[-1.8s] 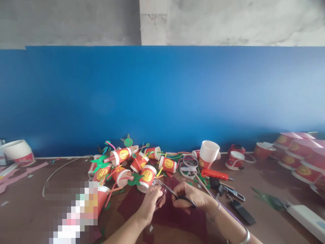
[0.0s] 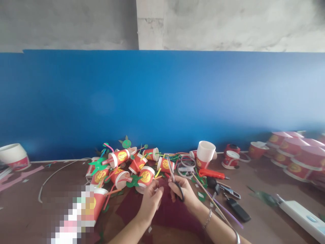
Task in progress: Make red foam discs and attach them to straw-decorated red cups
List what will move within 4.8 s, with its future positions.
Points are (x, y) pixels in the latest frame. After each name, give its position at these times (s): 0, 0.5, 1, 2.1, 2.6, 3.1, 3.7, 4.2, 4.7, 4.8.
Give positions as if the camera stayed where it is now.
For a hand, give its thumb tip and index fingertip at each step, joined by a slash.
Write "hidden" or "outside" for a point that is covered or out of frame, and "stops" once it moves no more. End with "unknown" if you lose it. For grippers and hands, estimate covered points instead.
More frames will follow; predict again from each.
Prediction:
black-handled scissors: (174, 180) (168, 191) (167, 191) (168, 191) (168, 191) (168, 191) (169, 191) (169, 190) stops
small dark red foam piece: (164, 184) (155, 176) (158, 177) (157, 178) (158, 177) (159, 178) (159, 180) (160, 181) (162, 183) (162, 183)
left hand: (166, 185)/(165, 189) (156, 177)/(156, 189) (159, 179)/(158, 191) (158, 179)/(158, 191) (158, 178)/(157, 191) (159, 179)/(157, 191) (158, 179)/(156, 191) (160, 180)/(157, 192) stops
right hand: (167, 183)/(169, 186) (161, 199)/(162, 198) (158, 199)/(161, 200) (160, 196)/(165, 200) (160, 195)/(165, 200) (161, 197)/(164, 200) (161, 195)/(165, 201) (162, 198)/(166, 201) (164, 198)/(168, 201) (165, 198)/(170, 202)

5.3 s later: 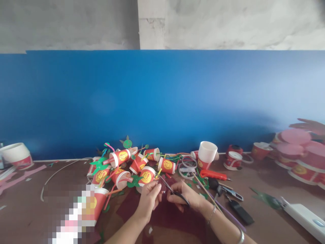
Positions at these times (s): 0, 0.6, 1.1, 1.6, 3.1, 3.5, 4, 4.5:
black-handled scissors: (173, 192) (174, 191) (174, 187) (172, 183) (167, 195) (167, 195) stops
small dark red foam piece: (163, 186) (165, 188) (167, 184) (165, 183) (158, 178) (158, 178) (160, 179) (160, 180)
left hand: (163, 183)/(161, 195) (163, 184)/(161, 195) (168, 189)/(165, 195) (167, 185)/(163, 190) (160, 180)/(157, 189) stops
right hand: (167, 199)/(170, 204) (168, 199)/(172, 204) (169, 194)/(171, 196) (165, 188)/(170, 192) (159, 200)/(162, 201) stops

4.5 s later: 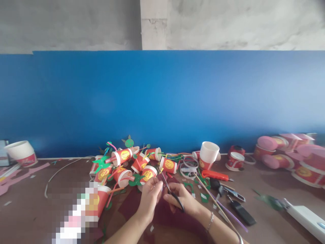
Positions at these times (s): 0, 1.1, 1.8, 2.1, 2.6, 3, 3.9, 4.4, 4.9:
black-handled scissors: (170, 192) (171, 192) (175, 193) (184, 173) (174, 179) (172, 186) (173, 183) (176, 183) (172, 190)
small dark red foam piece: (162, 180) (164, 184) (168, 186) (174, 188) (170, 191) (169, 195) (170, 191) (169, 184) (159, 176)
left hand: (163, 180)/(159, 188) (161, 180)/(158, 189) (166, 185)/(165, 190) (168, 192)/(166, 196) (165, 204)/(164, 204) (162, 208)/(163, 204) (165, 198)/(169, 190) (166, 188)/(164, 193) (157, 176)/(157, 186)
right hand: (163, 198)/(166, 200) (165, 201)/(170, 202) (169, 203)/(173, 204) (177, 179)/(180, 182) (177, 187)/(175, 179) (181, 197)/(174, 187) (182, 196)/(174, 186) (172, 186)/(173, 180) (166, 194)/(167, 193)

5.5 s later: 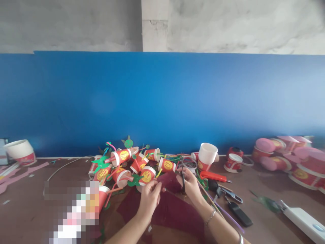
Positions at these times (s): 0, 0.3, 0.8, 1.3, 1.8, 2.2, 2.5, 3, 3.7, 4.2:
black-handled scissors: (183, 178) (173, 187) (167, 190) (169, 189) (173, 181) (168, 192) stops
small dark red foam piece: (166, 180) (154, 172) (159, 174) (160, 178) (165, 184) (160, 179) stops
left hand: (163, 180)/(162, 190) (153, 175)/(156, 186) (157, 177)/(156, 190) (158, 177)/(158, 189) (168, 185)/(165, 192) (161, 180)/(157, 189) (160, 179)/(157, 189) (160, 180)/(157, 189) (162, 180)/(157, 188) (162, 181)/(160, 189)
right hand: (175, 175)/(177, 173) (165, 189)/(167, 187) (160, 195)/(165, 199) (161, 195)/(167, 199) (165, 185)/(169, 188) (160, 196)/(162, 199) (160, 196)/(164, 199) stops

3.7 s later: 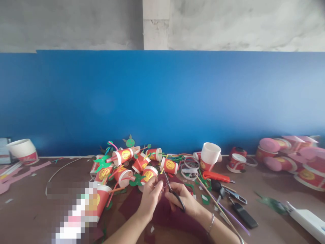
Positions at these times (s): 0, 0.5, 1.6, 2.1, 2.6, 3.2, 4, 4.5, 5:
left hand: (164, 180)/(159, 188) (165, 181)/(163, 189) (167, 182)/(166, 187) (165, 181)/(163, 190) (167, 182)/(164, 189) (166, 182)/(164, 193) (166, 183)/(160, 195) (165, 181)/(159, 194) (166, 182)/(164, 194)

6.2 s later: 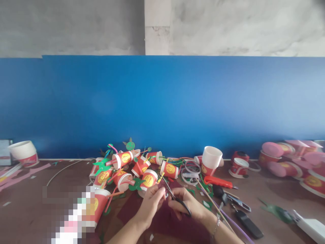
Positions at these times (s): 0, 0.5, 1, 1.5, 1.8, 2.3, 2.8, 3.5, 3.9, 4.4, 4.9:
right hand: (167, 206)/(171, 207) (168, 205)/(173, 208) (167, 205)/(171, 208) (169, 207)/(174, 210) (166, 204)/(170, 205) (167, 206)/(170, 207) (169, 207)/(172, 210) (168, 205)/(171, 208) (170, 210)/(175, 212) (167, 209)/(171, 209) (171, 210)/(175, 213)

